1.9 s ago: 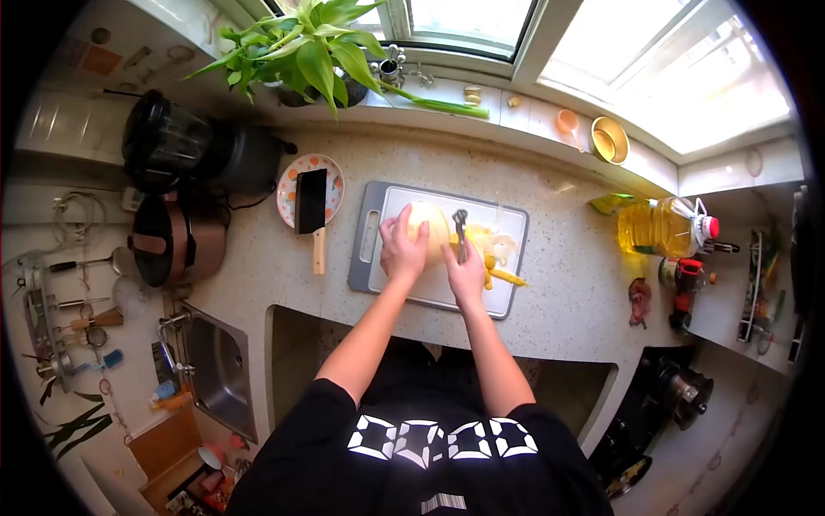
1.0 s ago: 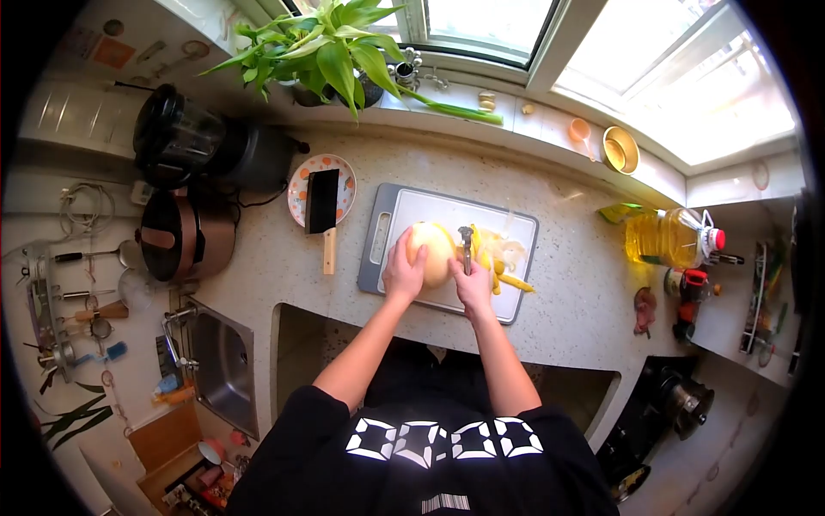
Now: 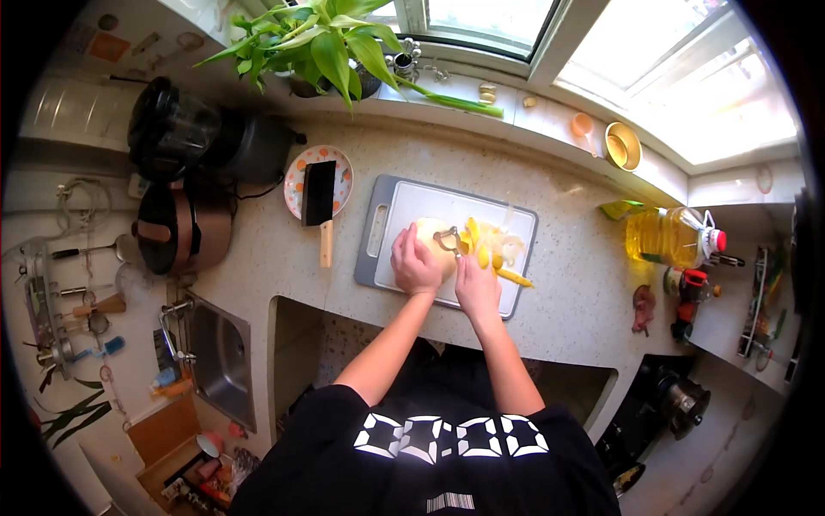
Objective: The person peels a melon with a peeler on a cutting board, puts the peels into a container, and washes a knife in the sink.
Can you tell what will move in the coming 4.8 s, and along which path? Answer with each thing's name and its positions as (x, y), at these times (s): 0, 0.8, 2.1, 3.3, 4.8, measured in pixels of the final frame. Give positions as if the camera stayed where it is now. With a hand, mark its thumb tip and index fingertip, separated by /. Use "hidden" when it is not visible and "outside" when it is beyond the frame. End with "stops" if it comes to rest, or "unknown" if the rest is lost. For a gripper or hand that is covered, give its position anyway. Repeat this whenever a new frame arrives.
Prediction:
yellow melon: (432, 249) (433, 245) (431, 248) (408, 249) (414, 240)
metal peeler: (451, 244) (476, 266) (474, 233) (425, 229) (438, 268)
left hand: (418, 241)/(413, 224) (416, 236)/(411, 221) (438, 239)/(414, 222) (401, 242)/(391, 225) (392, 232)/(391, 220)
right hand: (461, 258)/(465, 265) (462, 280)/(478, 269) (462, 252)/(462, 248) (436, 238)/(440, 249) (440, 284)/(442, 290)

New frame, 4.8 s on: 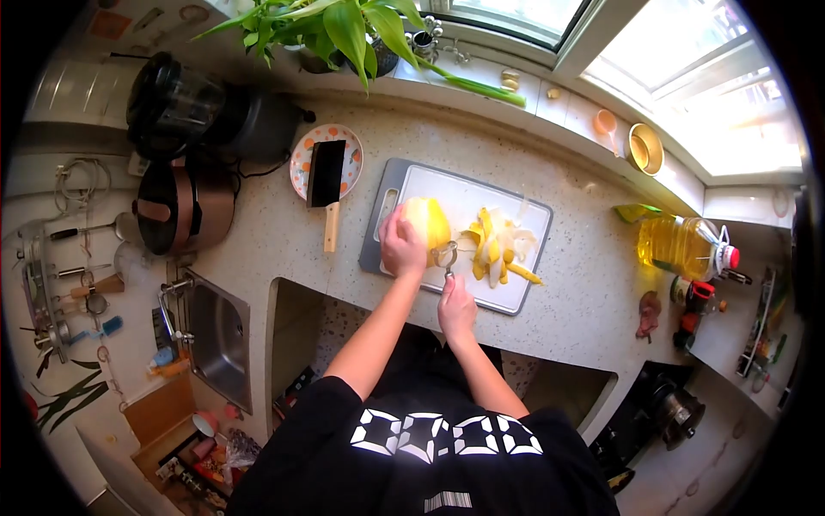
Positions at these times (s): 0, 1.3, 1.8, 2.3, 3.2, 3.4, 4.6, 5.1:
yellow melon: (424, 228) (434, 223) (435, 226) (437, 228) (440, 228) (438, 221) (444, 216) (445, 216)
metal peeler: (447, 259) (475, 212) (491, 214) (455, 212) (461, 262) (446, 280) (443, 238) (450, 236)
left hand: (401, 219)/(401, 206) (411, 214)/(408, 199) (415, 214)/(412, 200) (427, 218)/(422, 200) (423, 214)/(425, 198) (418, 205)/(417, 191) (444, 205)/(455, 191) (448, 205)/(460, 193)
right hand: (448, 277)/(450, 282) (455, 228)/(459, 226) (500, 232)/(495, 234) (466, 223)/(474, 236) (460, 276)/(464, 285) (453, 293)/(459, 302) (452, 244)/(472, 241) (462, 239)/(477, 233)

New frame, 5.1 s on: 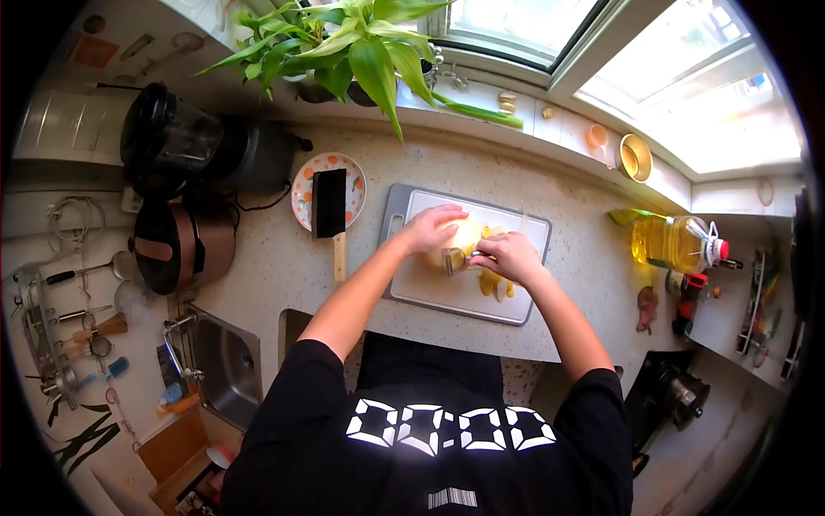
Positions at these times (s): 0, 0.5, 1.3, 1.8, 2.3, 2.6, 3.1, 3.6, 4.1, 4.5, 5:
metal peeler: (460, 259) (471, 261) (491, 246) (466, 233) (479, 249) (485, 257) (477, 265) (484, 283) (508, 266) (477, 255) (488, 261)
left hand: (456, 229)/(466, 216) (452, 229)/(459, 213) (477, 284)/(450, 225) (482, 281)/(442, 228) (481, 280)/(445, 226) (478, 274)/(440, 223) (459, 233)/(447, 217) (458, 235)/(448, 219) (469, 265)/(447, 222) (468, 286)/(456, 222) (473, 277)/(450, 219)
right hand: (472, 261)/(486, 254) (480, 266)/(497, 263) (506, 258)/(503, 265) (479, 244)/(492, 250) (487, 262)/(496, 272) (494, 272)/(499, 279) (486, 280)/(489, 287) (487, 299)/(490, 302) (516, 281)/(517, 284) (490, 265)/(497, 265) (497, 275)/(506, 276)

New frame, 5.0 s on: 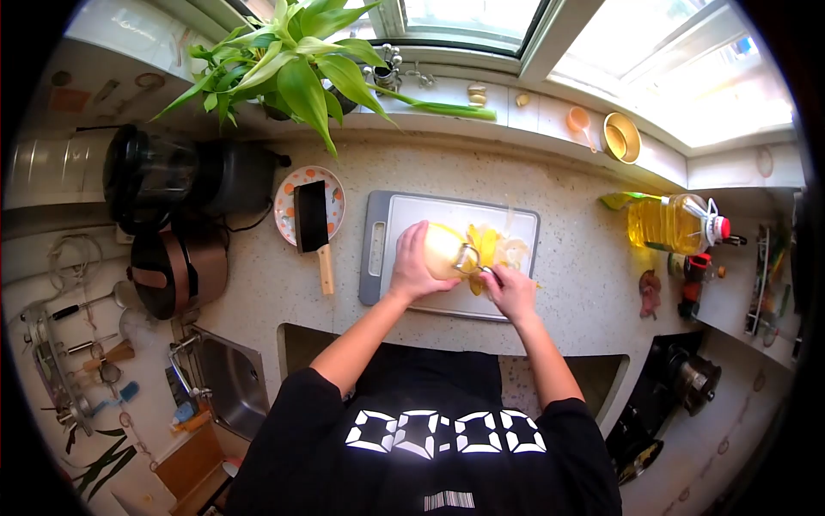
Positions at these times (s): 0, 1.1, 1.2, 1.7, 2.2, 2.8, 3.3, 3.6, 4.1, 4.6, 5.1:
metal peeler: (472, 262) (508, 276) (511, 279) (520, 285) (548, 287) (532, 286) (527, 288) (535, 292) (499, 280) (422, 256) (436, 262)
left hand: (457, 280)/(427, 223) (463, 282)/(437, 228) (470, 289)/(462, 239) (485, 268)/(483, 265) (487, 264)/(486, 264) (515, 275)/(509, 270) (511, 280)/(504, 277) (505, 270)/(498, 266) (449, 287)/(424, 229) (455, 278)/(392, 247) (456, 280)/(399, 244)
right hand: (482, 276)/(492, 275) (513, 292)/(519, 293) (514, 295)/(517, 297) (523, 301)/(526, 302) (547, 301)/(539, 306) (532, 303)/(540, 302) (530, 305)/(538, 305) (536, 309)/(544, 309) (513, 295)/(515, 294) (436, 267)/(453, 272) (445, 276)/(463, 284)

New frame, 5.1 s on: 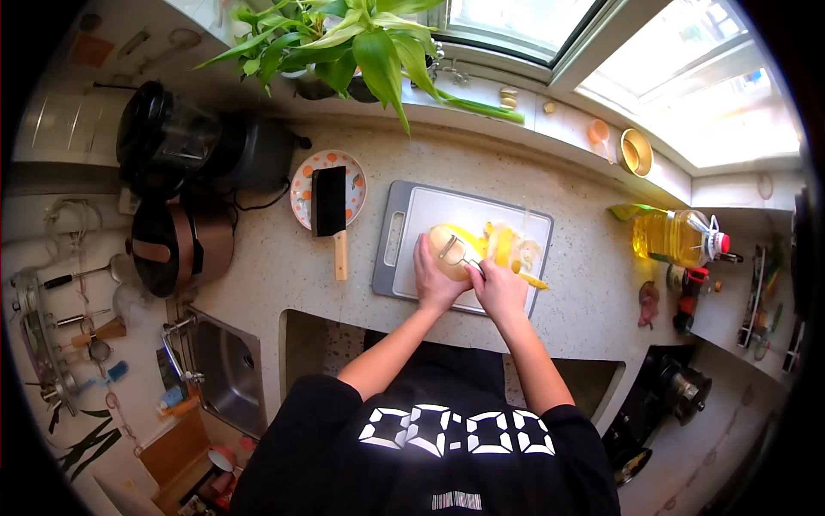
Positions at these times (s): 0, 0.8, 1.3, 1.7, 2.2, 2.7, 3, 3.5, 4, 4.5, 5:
metal peeler: (459, 254) (470, 268) (470, 270) (468, 270) (475, 272) (484, 273) (505, 273) (473, 268) (486, 274) (461, 263) (490, 274)
left hand: (475, 274)/(422, 234) (446, 227)/(448, 206) (455, 294)/(470, 229) (462, 287)/(467, 231) stops
right hand: (468, 268)/(484, 277) (482, 285)/(492, 288) (480, 280)/(495, 258) (477, 275)/(482, 260) (486, 276)/(483, 258) (496, 277)/(491, 261) (517, 278)/(516, 276) (483, 272)/(495, 275) (497, 280)/(507, 283) (469, 268)/(488, 274) (500, 281)/(514, 285)

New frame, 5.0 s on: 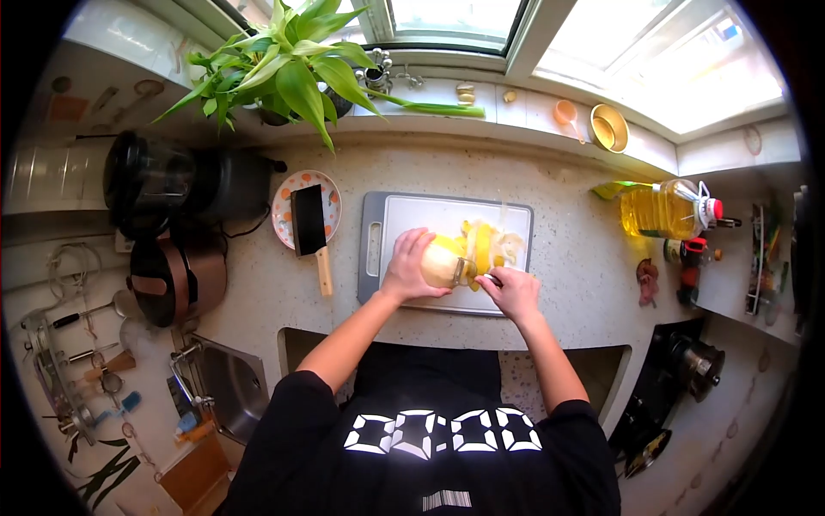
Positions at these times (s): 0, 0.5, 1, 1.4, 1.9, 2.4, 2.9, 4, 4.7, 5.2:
metal peeler: (468, 273) (489, 276) (451, 280) (460, 277) (482, 265) (478, 250) (468, 260) (458, 264) (442, 273) (481, 283)
left hand: (446, 289)/(433, 234) (440, 285)/(438, 229) (436, 288)/(453, 236) (432, 288)/(454, 241) (435, 290)/(442, 225) (447, 289)/(411, 236) (454, 301)/(425, 245) (435, 247)/(439, 231) (434, 245)/(441, 237) (425, 242)/(433, 234)
right hand: (479, 280)/(494, 282) (492, 282)/(504, 279) (464, 283)/(480, 277) (471, 277)/(484, 270) (493, 269)/(501, 268) (484, 268)/(485, 269) (455, 289)/(475, 261) (443, 285)/(461, 257) (451, 282)/(459, 277) (486, 293)/(491, 294)

